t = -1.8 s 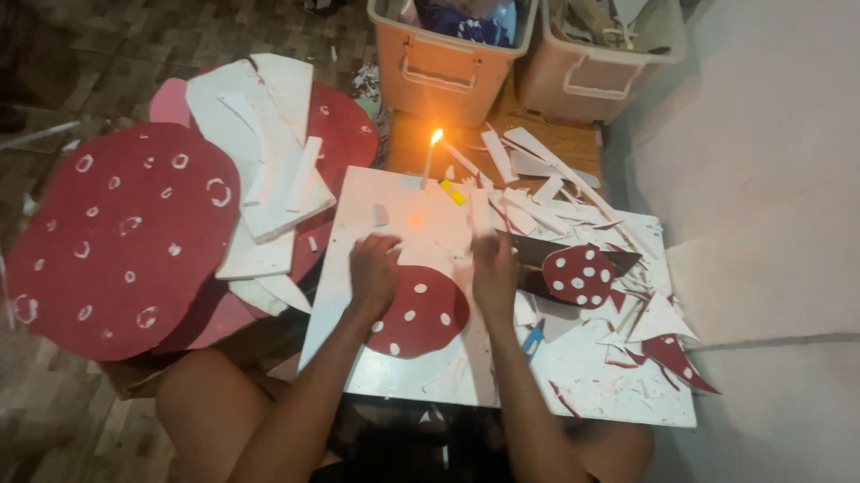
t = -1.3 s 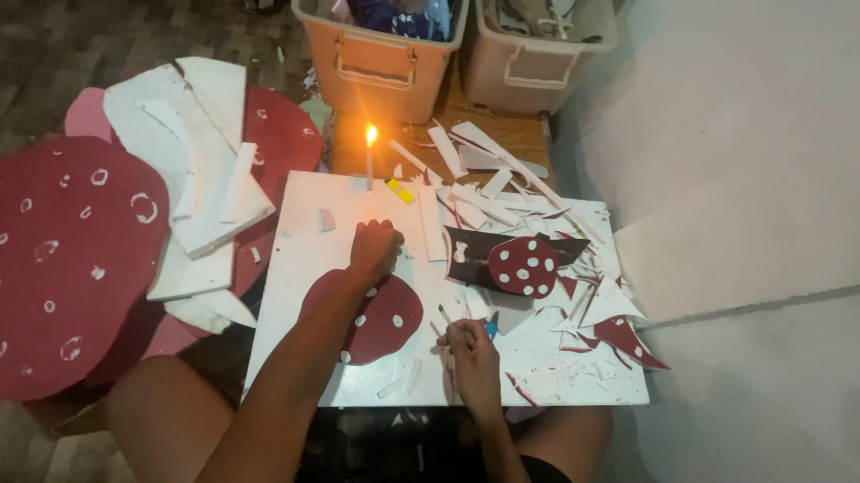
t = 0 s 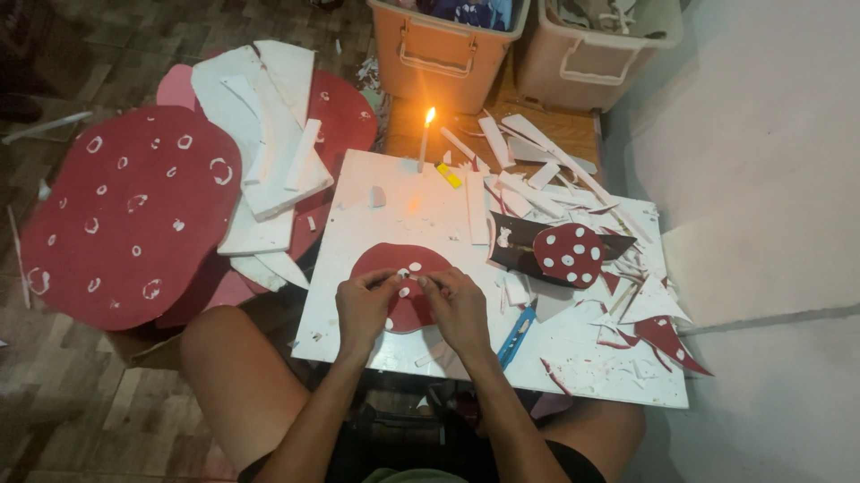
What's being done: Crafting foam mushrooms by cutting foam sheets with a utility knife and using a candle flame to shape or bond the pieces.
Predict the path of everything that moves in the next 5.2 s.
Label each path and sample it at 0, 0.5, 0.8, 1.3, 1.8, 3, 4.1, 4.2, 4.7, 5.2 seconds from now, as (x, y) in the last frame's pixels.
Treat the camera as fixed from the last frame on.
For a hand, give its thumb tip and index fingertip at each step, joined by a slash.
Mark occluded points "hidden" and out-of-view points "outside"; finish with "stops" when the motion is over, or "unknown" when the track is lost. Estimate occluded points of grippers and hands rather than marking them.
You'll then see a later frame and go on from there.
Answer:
thin glue stick: (417, 278) (434, 263) (423, 251) (457, 247) (463, 258) (458, 214) (443, 122) (444, 122) (430, 189) (425, 256)
small white foam dot: (403, 272) (396, 273) (386, 267) (373, 256) (385, 267) stops
small white foam dot: hidden hidden hidden hidden hidden hidden (327, 258) (328, 258) (331, 255) (402, 251)
left hand: (399, 279)/(394, 276) (392, 278)/(389, 276) (382, 273)/(378, 269) (370, 261)/(367, 257) (382, 274)/(383, 271) (387, 212)/(390, 214) (321, 258)/(317, 254) (311, 261)/(311, 256) (326, 258)/(324, 255) (399, 257)/(395, 255)
right hand: (419, 277)/(421, 282) (426, 268)/(429, 269) (413, 257)/(415, 252) (452, 256)/(446, 259) (458, 265)/(453, 268) (469, 222)/(467, 223) (449, 130)/(450, 122) (458, 136)/(459, 132) (439, 202)/(431, 210) (434, 253)/(433, 257)

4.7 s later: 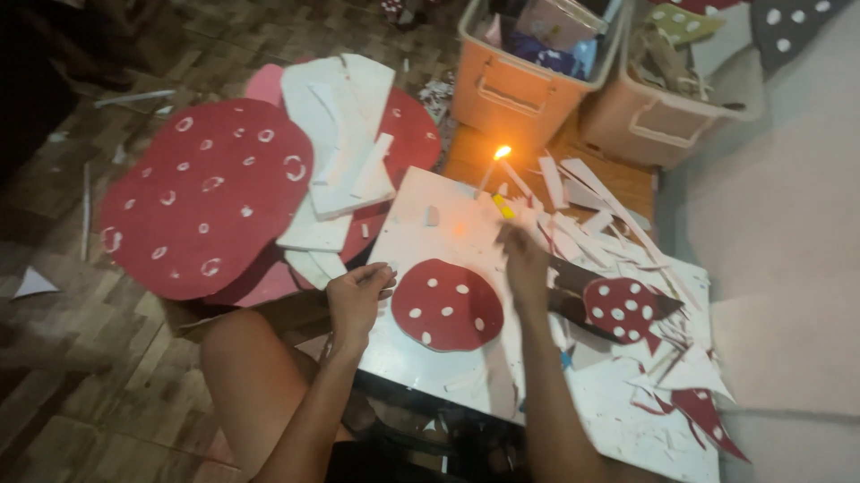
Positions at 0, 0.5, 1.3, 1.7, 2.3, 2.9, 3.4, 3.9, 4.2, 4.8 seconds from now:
thin glue stick: (500, 221) (486, 287) (481, 287) (499, 274) (458, 263) (570, 275) (575, 306) (542, 314) (516, 301) (522, 288)
small white foam dot: (390, 267) (459, 276) (467, 279) (464, 287) (443, 279) (393, 248) (433, 271) (468, 292) (488, 304) (488, 304)
left hand: (387, 271)/(384, 267) (458, 283)/(453, 279) (466, 289)/(461, 285) (458, 292)/(457, 290) (436, 284)/(436, 284) (389, 257)/(387, 250) (487, 292)/(486, 290) (484, 310)/(485, 307) (454, 299)/(456, 292) (432, 265)/(427, 264)
right hand: (506, 236)/(497, 241) (497, 286)/(492, 289) (489, 285)/(488, 288) (499, 279)/(499, 274) (456, 271)/(455, 281) (558, 278)/(556, 296) (546, 316)/(549, 314) (524, 318)/(522, 315) (495, 305)/(502, 305) (499, 301)/(507, 302)

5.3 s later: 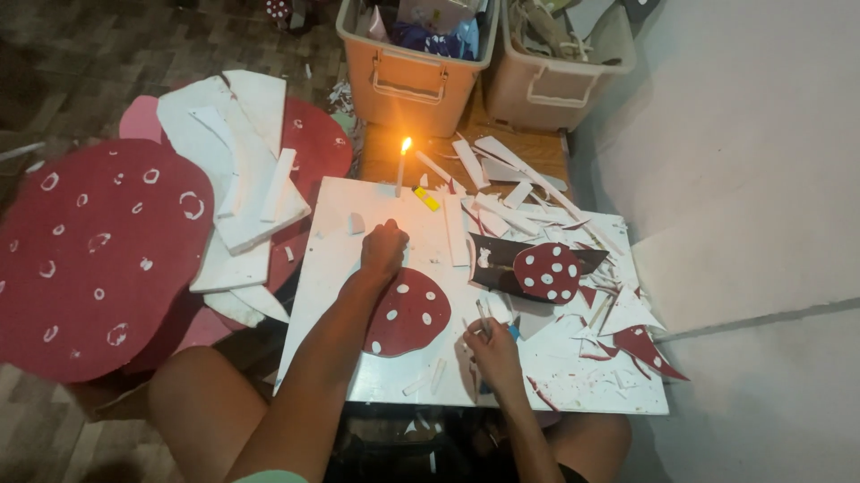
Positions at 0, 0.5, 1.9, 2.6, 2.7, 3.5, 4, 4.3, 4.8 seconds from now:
thin glue stick: (481, 311) (432, 278) (436, 274) (400, 302) (397, 303) (434, 297) (419, 311) (405, 298) (416, 154)
small white foam dot: hidden (392, 273) (396, 289) (390, 302) (389, 304) (399, 313) (406, 320) (392, 322) (335, 323)
left hand: (400, 247)/(399, 245) (388, 280)/(387, 276) (393, 295)/(392, 292) (383, 307)/(385, 305) (384, 308)/(385, 306) (370, 337)/(369, 317) (404, 323)/(403, 322) (388, 330)/(388, 322) (329, 337)/(327, 329)
right hand: (466, 336)/(468, 333) (441, 285)/(429, 285) (432, 287)/(432, 275) (392, 315)/(403, 320) (383, 315)/(395, 322) (419, 307)/(417, 302) (412, 317)/(409, 321) (414, 302)/(400, 305) (421, 160)/(421, 156)

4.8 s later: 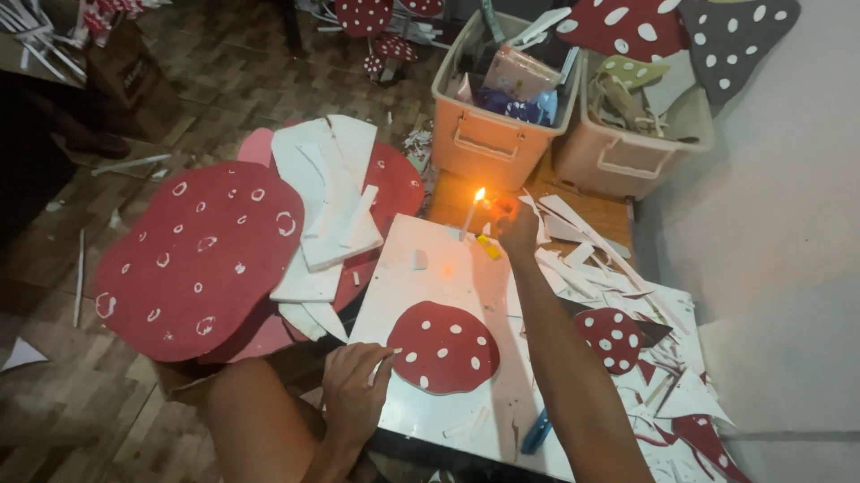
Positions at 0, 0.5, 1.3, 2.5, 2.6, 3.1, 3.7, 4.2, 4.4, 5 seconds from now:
thin glue stick: (492, 205) (491, 203) (503, 324) (526, 378) (520, 376) (504, 379) (475, 381) stops
small white foam dot: (398, 350) (392, 350) (418, 326) (396, 327) (394, 328) (441, 311) (441, 317) stops
left hand: (390, 362)/(390, 354) (385, 362)/(386, 354) (414, 332)/(413, 327) (383, 332)/(382, 333) (396, 331)/(389, 330) (435, 307)/(434, 311) (439, 311)/(433, 311) (440, 316)/(438, 312) stops
right hand: (496, 211)/(496, 207) (496, 208)/(493, 209) (502, 332)/(502, 324) (533, 385)/(524, 385) (528, 383)/(520, 382) (501, 380)/(497, 376) (475, 382)/(469, 385) stops

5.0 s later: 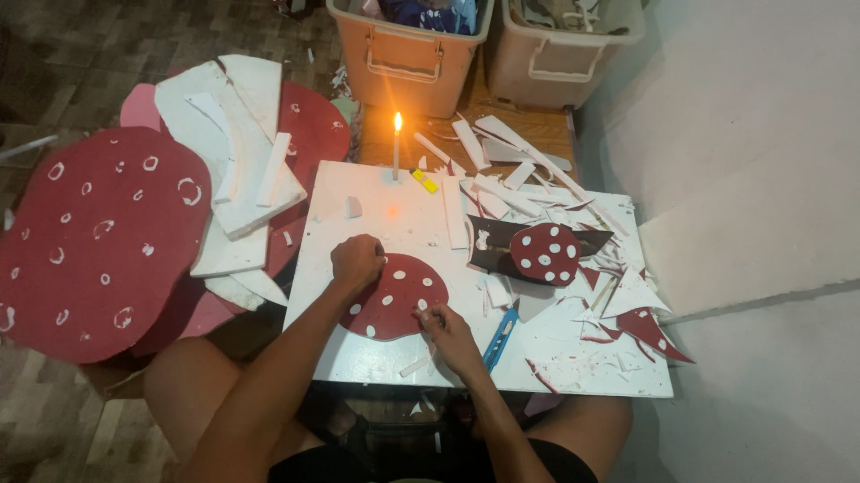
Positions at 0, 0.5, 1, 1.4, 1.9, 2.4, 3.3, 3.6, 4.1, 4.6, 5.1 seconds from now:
thin glue stick: (423, 313) (439, 304) (420, 146) (403, 129) (403, 130) (400, 170) (394, 276) (415, 271) (416, 305) (440, 323) (440, 253)
small white foam dot: hidden hidden hidden (324, 270) (315, 278) (334, 272) (382, 283) (349, 273) (345, 287) (354, 297) (352, 292)
left hand: (379, 258)/(379, 257) (381, 232)/(382, 226) (374, 247)/(369, 244) (321, 276)/(322, 267) (312, 279)/(318, 275) (328, 275)/(328, 274) (378, 293)/(376, 285) (344, 277)/(343, 275) (341, 292)/(340, 288) (344, 287)/(347, 298) (354, 293)/(342, 291)
right hand: (422, 314)/(418, 318) (435, 304)/(432, 307) (426, 153)/(429, 148) (419, 141)/(415, 131) (416, 138)/(412, 127) (404, 214)/(402, 214) (409, 287)/(402, 278) (415, 285)/(401, 264) (420, 310)/(415, 279) (440, 322)/(438, 294) (444, 257)/(442, 260)

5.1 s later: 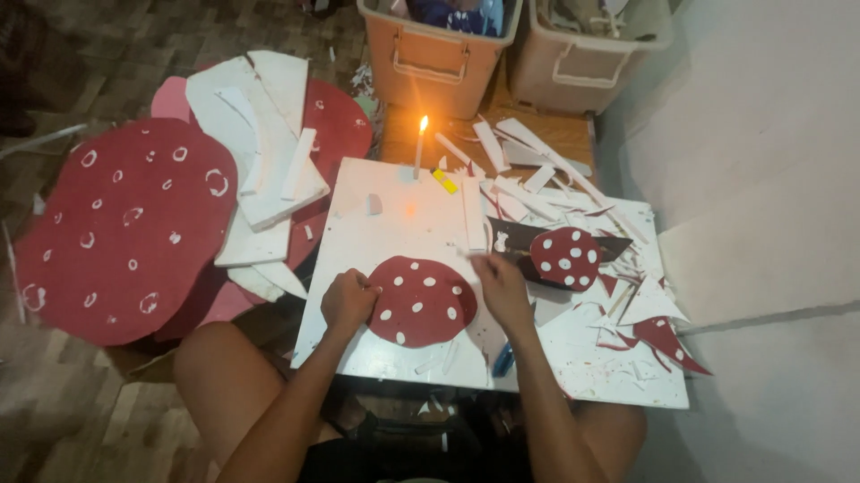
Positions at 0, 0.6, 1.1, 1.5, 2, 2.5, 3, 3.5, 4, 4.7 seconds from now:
thin glue stick: (468, 254) (433, 127) (435, 133) (487, 190) (510, 291) (447, 320) (450, 321) (479, 307) (486, 305) (502, 303)
small white foam dot: hidden hidden hidden hidden hidden (418, 315) (437, 319) stops
left hand: (377, 290)/(365, 287) (325, 307)/(332, 314) (350, 331)/(360, 326) (412, 259)/(415, 241) (425, 230)/(422, 229) (416, 322)/(408, 315) (435, 328)/(425, 314) (431, 320)/(431, 319) (416, 337)/(424, 326) (407, 291)/(391, 279)
right hand: (472, 257)/(469, 261) (437, 132)/(440, 130) (442, 133)/(447, 141) (490, 199)/(497, 205) (519, 301)/(520, 300) (450, 321)/(449, 323) (454, 325)/(455, 322) (485, 312)/(486, 299) (493, 313)/(494, 300) (507, 312)/(500, 301)

